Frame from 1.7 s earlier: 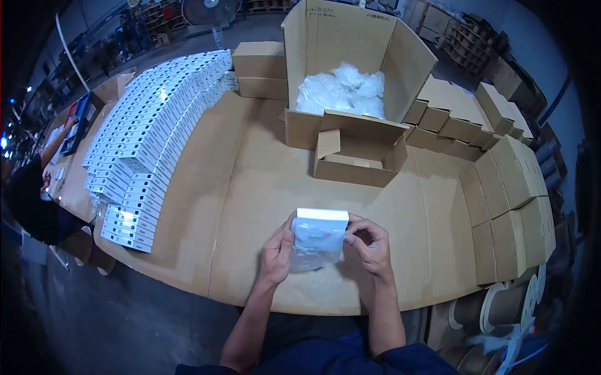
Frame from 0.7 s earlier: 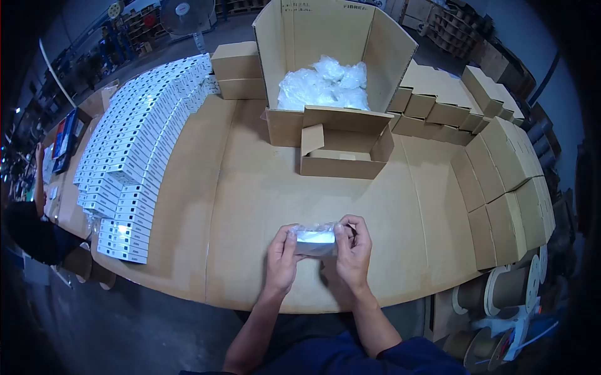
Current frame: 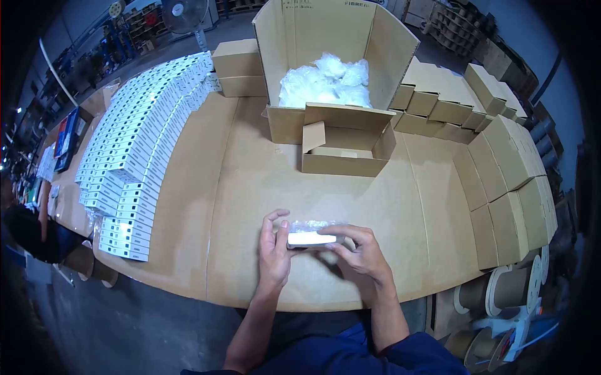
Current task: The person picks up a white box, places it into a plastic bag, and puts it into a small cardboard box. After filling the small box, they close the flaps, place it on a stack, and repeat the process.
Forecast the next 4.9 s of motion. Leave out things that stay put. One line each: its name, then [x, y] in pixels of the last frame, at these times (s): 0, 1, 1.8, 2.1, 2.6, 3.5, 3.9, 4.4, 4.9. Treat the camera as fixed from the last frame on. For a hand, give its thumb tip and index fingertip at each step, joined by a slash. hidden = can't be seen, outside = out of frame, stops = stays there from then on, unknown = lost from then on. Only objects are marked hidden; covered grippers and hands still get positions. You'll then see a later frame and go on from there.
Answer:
small white box: [312, 238] [362, 156] [375, 140] [380, 144] stops
clear plastic bag: [313, 232] [360, 155] [374, 139] [380, 144] [379, 149] stops
small white box: hidden hidden hidden hidden hidden [117, 175] [124, 186] [295, 86] [348, 64]
left hand: [283, 221]/[288, 215] [305, 198]/[306, 163] [311, 188]/[309, 152] [310, 189]/[308, 153] [279, 209]/[268, 168] [120, 189]/[115, 171] [129, 206]/[122, 192] [266, 115]/[274, 96] [299, 93]/[299, 90]
right hand: [330, 248]/[321, 237] [378, 175]/[380, 165] [382, 151]/[386, 143] [383, 151]/[387, 150] [361, 166]/[375, 142] [144, 165]/[125, 154] [143, 163]/[130, 135] [314, 92]/[299, 96] [350, 73]/[340, 71]

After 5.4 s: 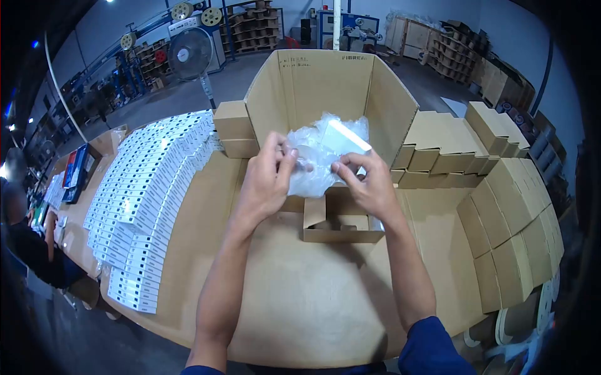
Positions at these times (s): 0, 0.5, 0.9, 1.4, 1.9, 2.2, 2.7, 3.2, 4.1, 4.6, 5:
small white box: [346, 146] [357, 266] [337, 292] [314, 291] [315, 290] [306, 292] [285, 280] [291, 293] [293, 309] [294, 305] [296, 306]
clear plastic bag: [313, 164] [312, 260] [290, 294] [303, 314] [305, 313] [305, 315] [288, 304] [290, 308] [291, 306] [293, 302] [294, 302]
left hand: [295, 151]/[288, 153] [238, 251]/[239, 240] [303, 316]/[296, 296] [312, 324]/[301, 304] [312, 323]/[298, 297] [296, 315]/[297, 295] [271, 299]/[277, 285] [272, 304]/[279, 291] [275, 299]/[277, 301] [287, 302]/[285, 289] [277, 299]/[289, 298]
right hand: [332, 169]/[338, 165] [334, 284]/[337, 285] [323, 311]/[324, 304] [329, 304]/[355, 295] [325, 293]/[331, 288] [315, 288]/[317, 282] [317, 298]/[320, 286] [321, 289]/[316, 291] [307, 298]/[307, 287] [302, 307]/[303, 297] [317, 296]/[309, 289]

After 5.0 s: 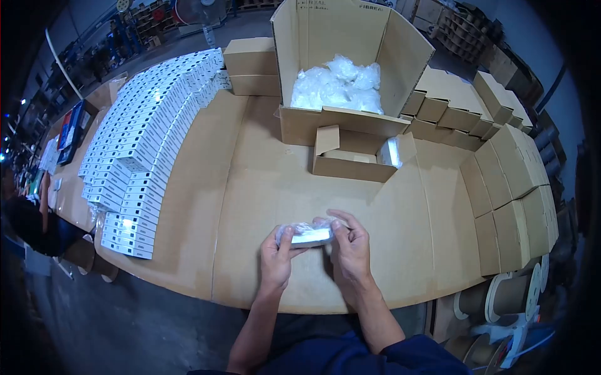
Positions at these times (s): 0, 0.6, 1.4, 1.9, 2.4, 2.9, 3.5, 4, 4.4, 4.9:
small white box: [309, 235] [310, 238] [357, 180] [392, 143] [385, 150] stops
clear plastic bag: [306, 232] [304, 234] [354, 177] [392, 141] [385, 148] [383, 153] stops
small white box: hidden hidden hidden hidden hidden hidden [96, 210] [99, 219] [105, 226] [185, 158]
left hand: [288, 228]/[299, 229] [288, 230]/[285, 209] [306, 216]/[301, 185] [316, 187]/[326, 156] [311, 185]/[323, 156] [215, 214]/[200, 183] [98, 219]/[87, 201] [99, 229]/[92, 218] [104, 242]/[96, 230] [189, 189]/[177, 178]
right hand: [332, 224]/[323, 217] [322, 245]/[316, 229] [373, 197]/[376, 190] [394, 156]/[401, 149] [384, 157]/[390, 158] [349, 161]/[361, 136] [120, 203]/[100, 190] [119, 199]/[103, 187] [117, 203]/[97, 183] [185, 163]/[175, 146]

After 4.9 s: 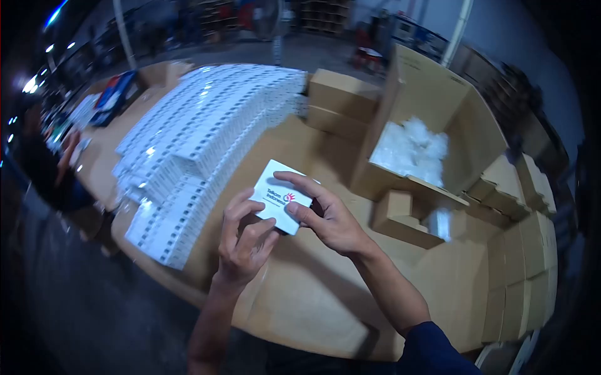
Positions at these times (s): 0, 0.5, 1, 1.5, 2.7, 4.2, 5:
small white box: [284, 197] [469, 154] [473, 146] [457, 131] [435, 248] [418, 279] [420, 275]
clear plastic bag: hidden [428, 156] [436, 139] [428, 137] [422, 255] [396, 288] [397, 276]
left hand: [274, 228]/[272, 218] [425, 158]/[425, 148] [433, 123]/[427, 122] [418, 119]/[410, 116] [410, 252]/[406, 240] [398, 290]/[396, 278] [384, 285]/[376, 266]
right hand: [290, 206]/[276, 180] [464, 167]/[459, 152] [462, 156]/[466, 139] [450, 131]/[451, 134] [424, 268]/[420, 259] [408, 295]/[410, 286] [401, 289]/[403, 288]

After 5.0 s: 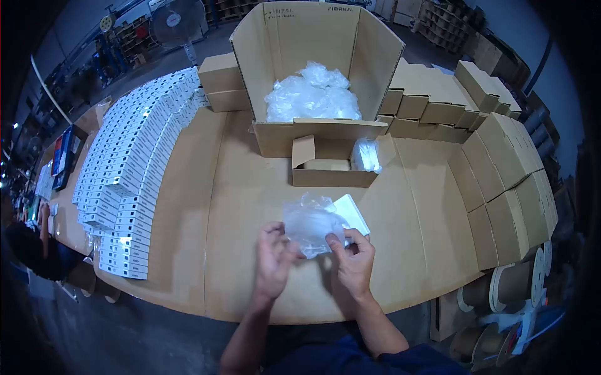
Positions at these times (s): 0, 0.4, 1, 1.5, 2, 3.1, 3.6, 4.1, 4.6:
small white box: [347, 217] [348, 219] [339, 226] [319, 228] [302, 237] [295, 248] [299, 246] [298, 251] [305, 243]
clear plastic bag: [312, 226] [314, 233] [310, 252] [303, 252] [299, 256] [295, 242] [297, 242] [296, 247] [304, 242]
left hand: [291, 239]/[281, 222] [296, 258]/[287, 234] [312, 263]/[306, 242] [305, 262]/[294, 239] [279, 250]/[288, 241] [266, 244]/[278, 227] [273, 240]/[282, 237] [269, 238]/[277, 232] [293, 250]/[295, 235]
right hand: [324, 239]/[331, 238] [329, 247]/[334, 242] [352, 246]/[343, 241] [315, 269]/[320, 233] [311, 255]/[301, 236] [316, 233]/[320, 235] [332, 229]/[338, 217] [309, 258]/[306, 242] [325, 253]/[319, 241]

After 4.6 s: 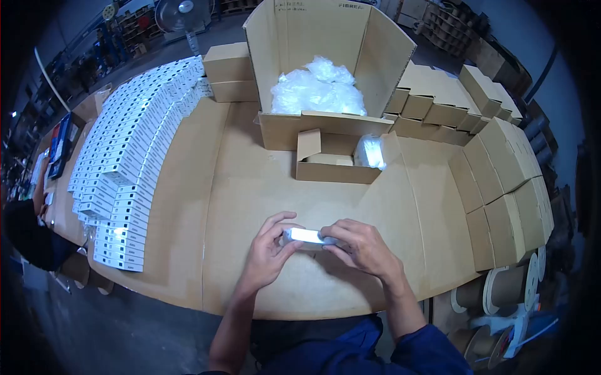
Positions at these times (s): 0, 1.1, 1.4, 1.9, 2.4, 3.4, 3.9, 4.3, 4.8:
small white box: [309, 237] [363, 148] [362, 152] stops
clear plastic bag: [308, 236] [364, 146] [362, 151] stops
small white box: hidden hidden hidden hidden [87, 217] [128, 199] [339, 75] [360, 58] [367, 91]
clear plastic bag: hidden hidden hidden hidden hidden hidden hidden [330, 71] [330, 86]
left hand: [297, 244]/[299, 229] [291, 190]/[303, 162] [292, 192]/[303, 163] [181, 242]/[162, 211] [88, 226]/[76, 208] [135, 225]/[123, 212] [287, 95]/[292, 87] [323, 76]/[323, 70] [309, 53]/[309, 59]
right hand: [329, 247]/[325, 236] [368, 157]/[371, 153] [365, 162]/[367, 162] [323, 177]/[347, 144] [112, 214]/[91, 199] [133, 205]/[126, 178] [339, 85]/[328, 80] [345, 72]/[348, 58] [368, 86]/[354, 102]

